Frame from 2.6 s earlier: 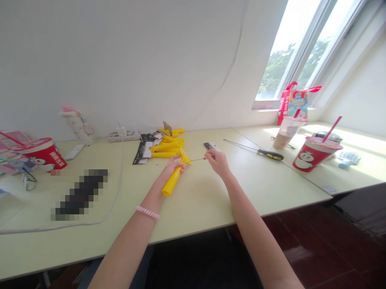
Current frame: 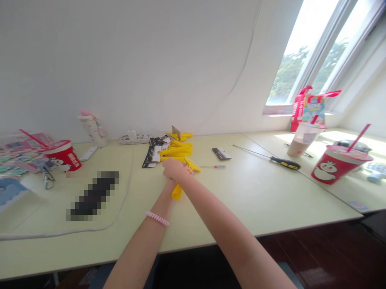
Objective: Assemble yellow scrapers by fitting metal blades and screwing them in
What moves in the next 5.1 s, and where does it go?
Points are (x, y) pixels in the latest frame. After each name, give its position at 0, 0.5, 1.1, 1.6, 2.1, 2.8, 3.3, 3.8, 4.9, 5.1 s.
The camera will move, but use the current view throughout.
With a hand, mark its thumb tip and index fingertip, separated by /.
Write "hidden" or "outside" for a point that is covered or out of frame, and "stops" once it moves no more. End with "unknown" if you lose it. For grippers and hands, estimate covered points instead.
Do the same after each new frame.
yellow scraper: hidden hidden (189, 189) (189, 189) (184, 180) (184, 182) (185, 183) (186, 186) (187, 187) (185, 183)

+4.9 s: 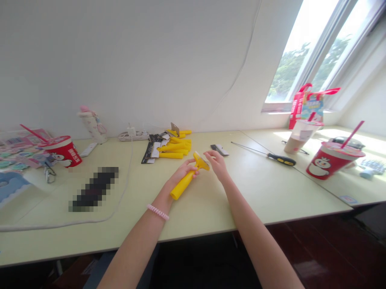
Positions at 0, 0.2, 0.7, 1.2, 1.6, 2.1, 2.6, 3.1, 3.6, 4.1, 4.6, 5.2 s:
small clear-handled screwdriver: hidden (212, 163) (217, 147) (208, 154) (208, 155) (207, 156) (208, 157) stops
left hand: (197, 169)/(198, 159) (193, 166)/(192, 157) (190, 165)/(187, 156) (192, 166)/(190, 157) (192, 166)/(190, 157) stops
right hand: (206, 155)/(205, 157) (215, 164)/(215, 161) (225, 151)/(223, 150) (216, 154)/(212, 155) (215, 155)/(212, 155) (215, 153)/(211, 154) (214, 154)/(214, 155) (214, 155)/(215, 156) (214, 155)/(218, 154) (215, 154)/(218, 156) (214, 154)/(217, 156) (212, 156)/(215, 159)

